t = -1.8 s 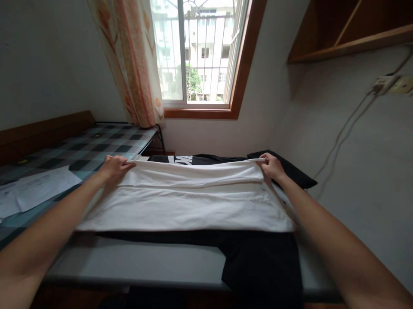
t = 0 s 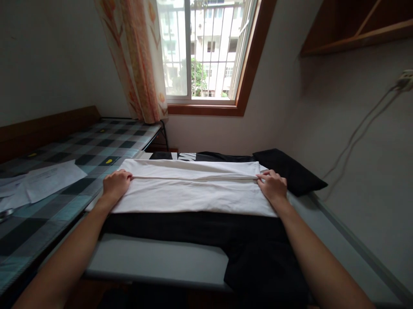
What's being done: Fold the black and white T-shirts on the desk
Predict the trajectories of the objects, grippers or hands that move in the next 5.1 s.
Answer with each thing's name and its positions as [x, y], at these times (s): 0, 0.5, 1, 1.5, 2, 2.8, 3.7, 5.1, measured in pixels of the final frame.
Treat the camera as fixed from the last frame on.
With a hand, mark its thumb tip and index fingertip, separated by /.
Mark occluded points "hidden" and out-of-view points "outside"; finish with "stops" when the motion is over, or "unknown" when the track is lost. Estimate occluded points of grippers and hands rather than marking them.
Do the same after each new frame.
white T-shirt: [194, 187] [194, 187] [184, 184] [184, 185] [185, 184] [185, 185] [194, 192] [193, 188]
left hand: [130, 177]/[131, 177] [143, 177]/[147, 176] [213, 179]/[212, 179] [210, 178]/[212, 181] [211, 178]/[212, 180] [214, 179]/[214, 181] [206, 180]/[207, 183] [113, 189]/[101, 197]
right hand: [260, 178]/[257, 175] [258, 179]/[255, 177] [256, 179]/[253, 176] [259, 179]/[257, 179] [260, 181]/[258, 181] [263, 180]/[259, 175] [259, 182]/[257, 183] [258, 187]/[264, 185]

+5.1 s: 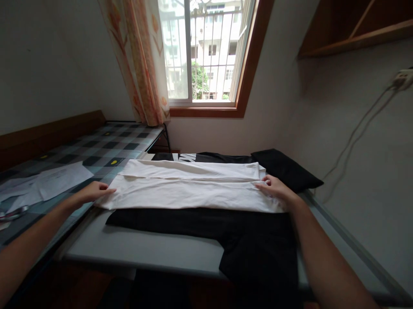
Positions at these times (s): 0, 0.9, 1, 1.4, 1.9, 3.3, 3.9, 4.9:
white T-shirt: [192, 185] [190, 186] [191, 186] [192, 186] [183, 182] [187, 187] [187, 183] [189, 190]
left hand: [118, 187]/[107, 193] [109, 189]/[105, 191] [108, 190]/[104, 193] [145, 180]/[143, 179] [218, 188]/[221, 189] [221, 193]/[213, 193] [224, 220]/[213, 215] [233, 199]/[223, 201]
right hand: [254, 184]/[260, 183] [275, 194]/[276, 186] [276, 195]/[276, 188] [266, 189]/[262, 183] [265, 188]/[261, 186] [277, 190]/[273, 187] [281, 205]/[283, 211] [293, 247]/[287, 244]

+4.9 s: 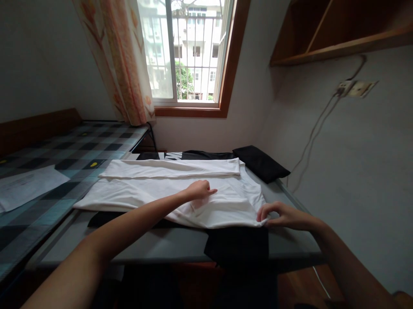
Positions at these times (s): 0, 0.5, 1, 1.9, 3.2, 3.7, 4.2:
left hand: [217, 191]/[208, 194] [217, 186]/[215, 183] [225, 236]/[233, 226] [146, 192]/[144, 195] [105, 173]/[95, 178] [100, 185]/[92, 190] [98, 188]/[88, 192]
right hand: [264, 225]/[260, 224] [264, 226]/[261, 225] [264, 216]/[260, 215] [251, 182]/[252, 185] [238, 176]/[242, 180] stops

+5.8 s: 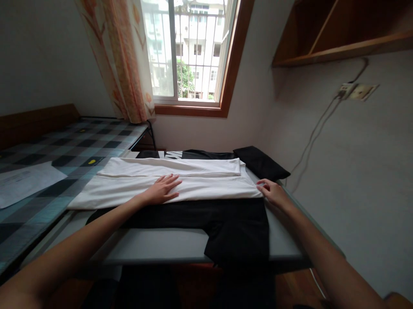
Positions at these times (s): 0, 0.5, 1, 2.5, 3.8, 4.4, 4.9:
left hand: [178, 193]/[183, 182] [165, 176]/[164, 179] [163, 176]/[161, 178] [201, 174]/[201, 175] [111, 175]/[112, 178] [118, 174]/[113, 177] [163, 177]/[163, 180]
right hand: [257, 186]/[256, 185] [245, 176]/[244, 176] [240, 175]/[240, 177] [232, 172]/[230, 173] [237, 173]/[238, 174] stops

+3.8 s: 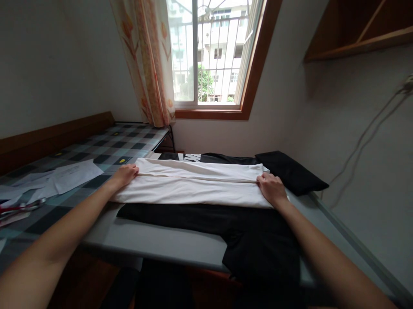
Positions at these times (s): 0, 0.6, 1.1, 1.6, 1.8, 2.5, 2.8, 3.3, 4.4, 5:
left hand: [137, 173]/[137, 177] [143, 173]/[139, 175] [182, 179]/[182, 182] [187, 169]/[187, 163] [193, 173]/[192, 165] [168, 166]/[158, 160] [165, 167]/[164, 162] [164, 167]/[163, 164] [137, 169]/[128, 174] [136, 172]/[131, 172]
right hand: [260, 180]/[260, 182] [259, 181]/[259, 183] [259, 181]/[259, 182] [233, 172]/[232, 169] [207, 171]/[208, 164] [239, 174]/[243, 168] [242, 172]/[249, 168] [230, 174]/[234, 169] [237, 175]/[239, 171] [238, 175]/[240, 172]

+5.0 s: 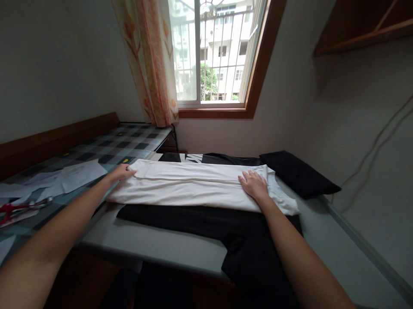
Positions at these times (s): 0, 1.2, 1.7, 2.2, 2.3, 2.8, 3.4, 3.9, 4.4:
right hand: [241, 176]/[243, 173] [261, 179]/[265, 177] [264, 176]/[269, 173] [261, 177]/[265, 174] [257, 177]/[262, 173] [260, 178]/[258, 175] [261, 175]/[258, 173] [260, 176]/[259, 176] [260, 176]/[258, 176]

